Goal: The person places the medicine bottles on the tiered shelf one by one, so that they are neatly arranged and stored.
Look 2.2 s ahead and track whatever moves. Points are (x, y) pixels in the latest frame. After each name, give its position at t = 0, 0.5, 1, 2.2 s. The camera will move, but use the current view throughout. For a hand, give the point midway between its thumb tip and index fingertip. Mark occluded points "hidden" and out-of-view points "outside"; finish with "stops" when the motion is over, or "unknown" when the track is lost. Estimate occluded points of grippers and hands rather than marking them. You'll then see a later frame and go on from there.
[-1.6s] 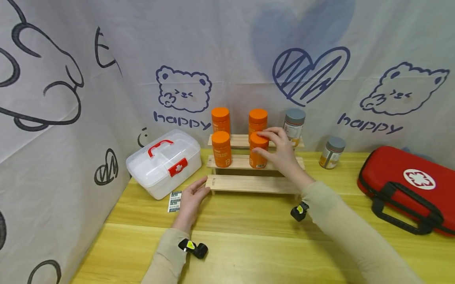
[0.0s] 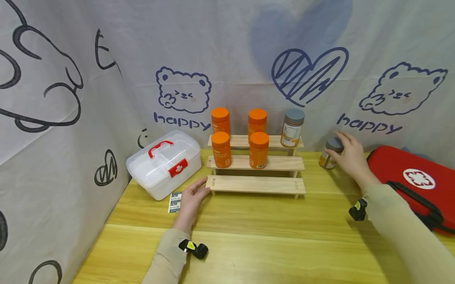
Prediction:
gray-capped medicine bottle: (330, 153) (330, 153) (322, 155) (292, 150)
right hand: (324, 141) (328, 143) (318, 145) (291, 142)

